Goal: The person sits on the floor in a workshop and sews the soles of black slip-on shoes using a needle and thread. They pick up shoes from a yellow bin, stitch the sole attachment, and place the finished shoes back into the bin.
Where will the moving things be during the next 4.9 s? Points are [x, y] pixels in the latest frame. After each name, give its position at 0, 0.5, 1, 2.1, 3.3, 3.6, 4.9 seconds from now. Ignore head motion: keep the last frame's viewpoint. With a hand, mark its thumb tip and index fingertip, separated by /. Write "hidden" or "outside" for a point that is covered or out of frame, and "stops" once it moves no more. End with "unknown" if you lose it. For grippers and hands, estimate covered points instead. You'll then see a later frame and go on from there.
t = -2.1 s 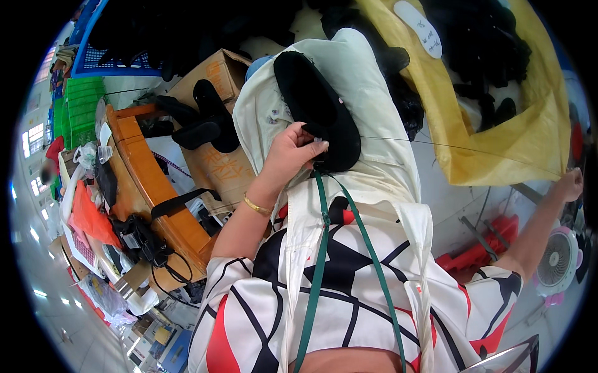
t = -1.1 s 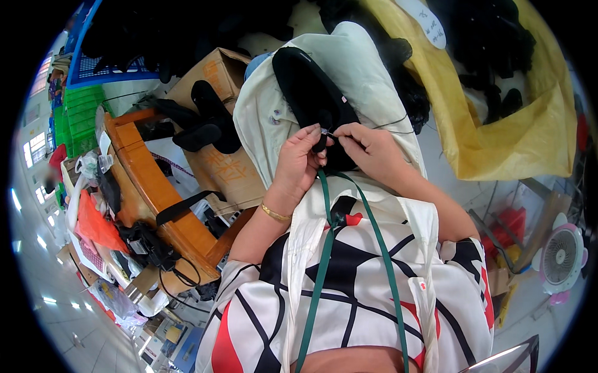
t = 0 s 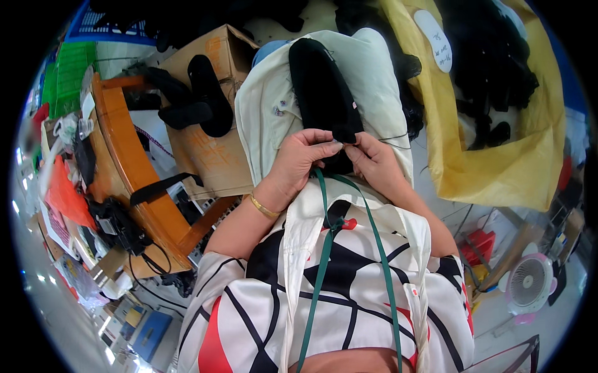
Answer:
black slip-on shoe: [326, 101] [325, 100] [326, 99] [322, 99] [319, 115] stops
needle with black thread: [342, 145] [353, 143] [358, 144] [339, 134] [568, 146] [570, 189] [322, 154]
left hand: [335, 143]/[333, 136] [344, 146]/[341, 138] [345, 144]/[342, 136] [336, 149]/[333, 142] [316, 168]/[319, 158] [315, 165]/[319, 155] [308, 171]/[316, 164]
right hand: [348, 148]/[345, 147] [351, 145]/[348, 144] [360, 149]/[350, 142] [349, 133]/[344, 128] [575, 133]/[574, 146] [579, 196]/[577, 196] [338, 158]/[331, 151]

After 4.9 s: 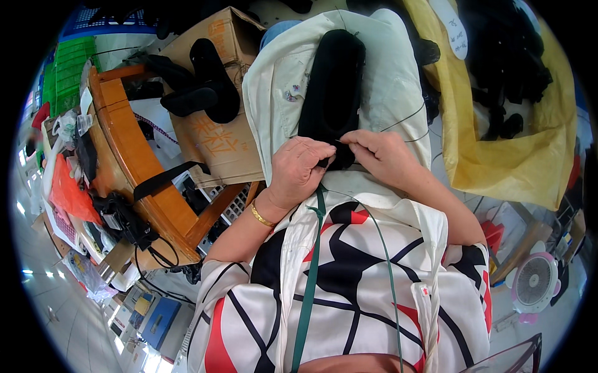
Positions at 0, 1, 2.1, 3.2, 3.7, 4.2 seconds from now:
needle with black thread: [337, 142] [323, 140] hidden [333, 146] stops
left hand: [322, 160]/[331, 153] [320, 161]/[329, 151] [331, 150]/[330, 144] [322, 151]/[320, 144] stops
right hand: [355, 147]/[347, 139] [329, 138]/[327, 131] unknown

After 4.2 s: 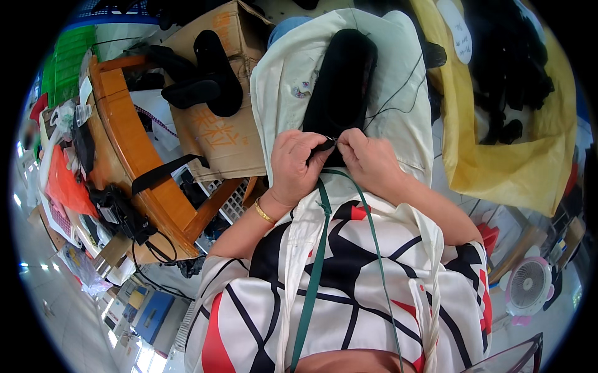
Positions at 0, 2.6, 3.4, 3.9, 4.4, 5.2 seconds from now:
needle with black thread: [335, 141] hidden [533, 111] [529, 114] [528, 113] [524, 113]
left hand: [325, 149]/[325, 141] [346, 209]/[355, 182] outside outside outside outside

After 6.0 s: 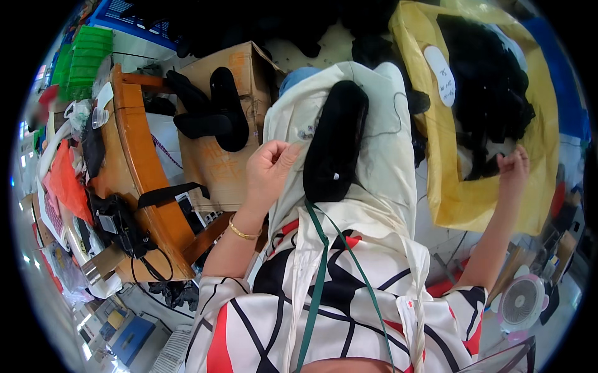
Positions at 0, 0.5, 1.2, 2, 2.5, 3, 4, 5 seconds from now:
black slip-on shoe: [336, 141] [328, 128] [329, 146] [319, 142] [322, 139] [322, 135] [325, 142] [323, 148]
needle with black thread: [515, 147] [577, 158] [501, 135] [324, 114] [345, 131] [363, 103] [391, 152] [315, 126]
left hand: [297, 152]/[297, 157] [295, 150]/[286, 145] [313, 91]/[292, 94] [314, 134]/[307, 124] [312, 120]/[306, 126] [313, 127]/[306, 130] [306, 124]/[306, 116] [303, 119]/[299, 123]
right hand: [517, 153]/[516, 147] [587, 170]/[587, 165] [505, 135]/[505, 131] [325, 133]/[332, 123] [346, 133]/[358, 133] [368, 90]/[363, 105] [394, 161]/[389, 160] [327, 137]/[327, 135]

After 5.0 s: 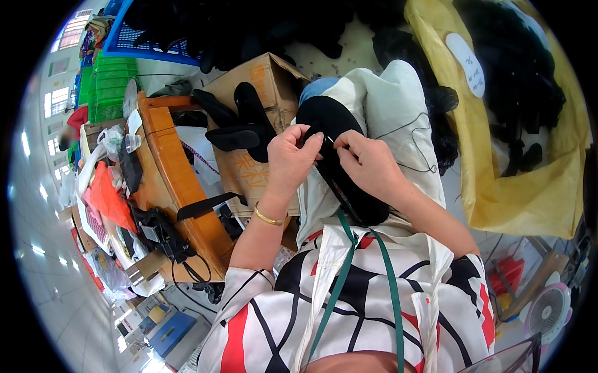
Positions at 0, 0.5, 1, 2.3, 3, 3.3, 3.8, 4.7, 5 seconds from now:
black slip-on shoe: [336, 166] [337, 165] [330, 160] [348, 167] [350, 155] [351, 157] [350, 158] [358, 135] [347, 182]
needle with black thread: [331, 141] [330, 140] [327, 138] [319, 126] [569, 180] [509, 113] [366, 90] [376, 89] [395, 141]
left hand: [320, 134]/[317, 138] [320, 133]/[316, 139] [316, 130]/[313, 141] [321, 131]/[323, 133] [328, 124]/[323, 136] [325, 124]/[316, 123] [333, 147]/[327, 126] [353, 109]/[360, 92] [362, 147]/[377, 135]
right hand: [343, 150]/[344, 148] [343, 150]/[343, 147] [339, 152]/[339, 144] [328, 120]/[332, 120] [578, 173]/[578, 167] [517, 116]/[515, 108] [369, 101]/[373, 101] [395, 93]/[385, 110] [414, 142]/[406, 157]

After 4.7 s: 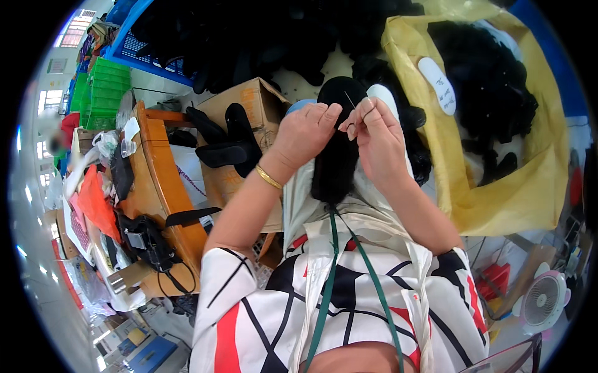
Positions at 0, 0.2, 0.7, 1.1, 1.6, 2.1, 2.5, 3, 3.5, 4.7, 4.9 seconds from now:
black slip-on shoe: [336, 145] [328, 187] [334, 210] [332, 208] [335, 207] [331, 209] [330, 210] [335, 202] stops
needle with black thread: [350, 101] [368, 144] [364, 183] [371, 184] [454, 197] [347, 177] [342, 178] [529, 177] [525, 179] [384, 187] [366, 187]
left hand: [332, 124]/[339, 107] [340, 157]/[353, 145] [343, 179]/[358, 170] [350, 176]/[344, 173] [350, 184]/[345, 187] [345, 184]/[342, 187] [343, 180]/[341, 184] [333, 180]/[331, 182] [348, 180]/[345, 175] [351, 179]/[344, 175] [349, 175]/[339, 172]
right hand: [366, 103]/[358, 117] [384, 144]/[377, 156] [378, 182]/[373, 194] [370, 186]/[374, 184] [454, 203]/[458, 195] [363, 181]/[361, 179] [352, 174]/[352, 173] [536, 174]/[534, 179] [540, 179]/[536, 181] [382, 194]/[385, 190] [367, 207]/[372, 205]

